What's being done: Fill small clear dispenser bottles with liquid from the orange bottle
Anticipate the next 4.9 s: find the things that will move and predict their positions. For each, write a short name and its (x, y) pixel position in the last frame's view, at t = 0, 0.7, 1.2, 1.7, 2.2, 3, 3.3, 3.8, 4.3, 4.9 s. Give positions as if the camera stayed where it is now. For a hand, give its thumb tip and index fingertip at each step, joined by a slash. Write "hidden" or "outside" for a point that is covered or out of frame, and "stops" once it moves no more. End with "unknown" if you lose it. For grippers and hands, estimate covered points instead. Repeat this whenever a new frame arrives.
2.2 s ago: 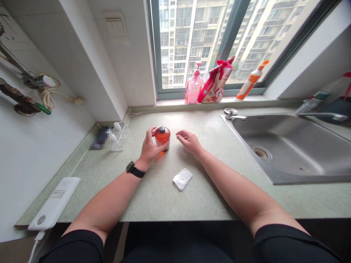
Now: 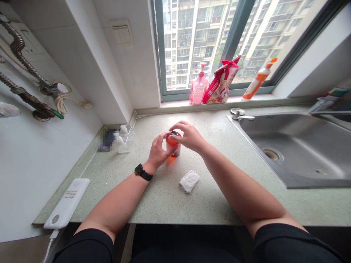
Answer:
orange bottle: (174, 143) (173, 144) (173, 143) (173, 143) (173, 144) (175, 144) (176, 146) (177, 146) (176, 146) (186, 133)
black bottle cap: (174, 133) (173, 134) (174, 133) (174, 133) (174, 133) (175, 135) (176, 135) (187, 120) (206, 142) (205, 146)
left hand: (177, 147)/(170, 134) (177, 148)/(170, 134) (178, 148)/(170, 134) (177, 147)/(171, 134) (177, 148)/(170, 134) (177, 148)/(172, 134) (176, 149)/(174, 136) (177, 151)/(174, 134) (179, 153)/(172, 133) (189, 140)/(180, 122)
right hand: (170, 137)/(169, 133) (171, 139)/(167, 135) (172, 137)/(167, 131) (174, 136)/(167, 130) (177, 135)/(165, 131) (180, 135)/(166, 133) (179, 135)/(167, 136) (188, 123)/(182, 120) (204, 146)/(204, 142) (205, 149)/(199, 144)

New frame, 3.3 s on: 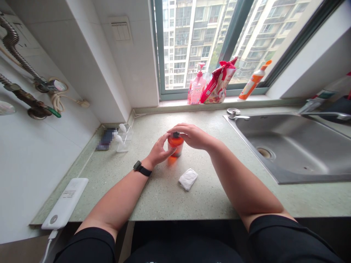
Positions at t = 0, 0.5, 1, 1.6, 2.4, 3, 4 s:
orange bottle: (175, 145) (176, 145) (176, 145) (185, 132) (189, 128) stops
black bottle cap: (176, 134) (187, 120) (204, 141) (203, 145) stops
small clear dispenser bottle: (122, 145) (122, 145) (122, 145) (122, 145) (122, 145) (122, 145) (174, 147)
white pump head with tube: (118, 138) (118, 138) (118, 138) (118, 138) (118, 138) (118, 138) (181, 138)
left hand: (176, 148)/(173, 135) (176, 150)/(174, 133) (178, 152)/(172, 133) (188, 139)/(179, 122) (176, 133)/(171, 120) unknown
right hand: (178, 134)/(167, 135) (188, 122)/(182, 119) (202, 144)/(202, 141) (203, 148)/(198, 143) (202, 147)/(199, 140) (205, 139)/(203, 138) (178, 143)/(181, 142)

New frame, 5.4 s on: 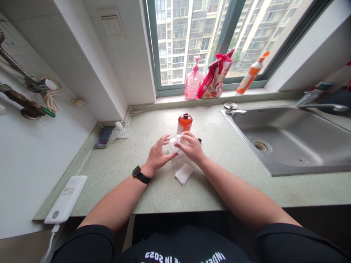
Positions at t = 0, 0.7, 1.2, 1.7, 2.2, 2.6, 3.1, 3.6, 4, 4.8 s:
white pump head with tube: (179, 138) (178, 138) (178, 138) (178, 138) (178, 139) (177, 138) (178, 137) (180, 138) (189, 135) (217, 134)
right hand: (173, 143)/(175, 141) (175, 143)/(175, 141) (176, 143)/(178, 139) (175, 143)/(176, 138) (173, 144)/(175, 138) (176, 143)/(177, 140) (177, 142)/(178, 140) (175, 143)/(175, 139) (183, 141)/(182, 135) (213, 136)/(212, 134)

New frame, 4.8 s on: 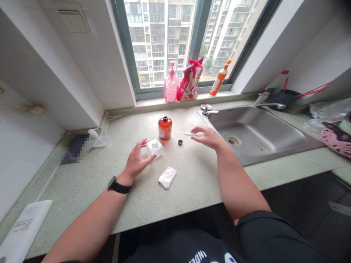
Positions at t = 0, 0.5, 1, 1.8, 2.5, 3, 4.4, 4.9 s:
small clear dispenser bottle: (155, 149) (154, 150) (153, 149) (150, 147) (150, 146) (151, 146) (146, 146) (146, 148)
white pump head with tube: (195, 134) (195, 140) (193, 141) (186, 143) stops
right hand: (191, 137)/(190, 135) (194, 143)/(192, 142) (192, 143)/(190, 140) (185, 139)/(185, 133) (183, 126)/(187, 116) (161, 134)/(168, 122) (164, 138)/(166, 127) (166, 138)/(165, 128)

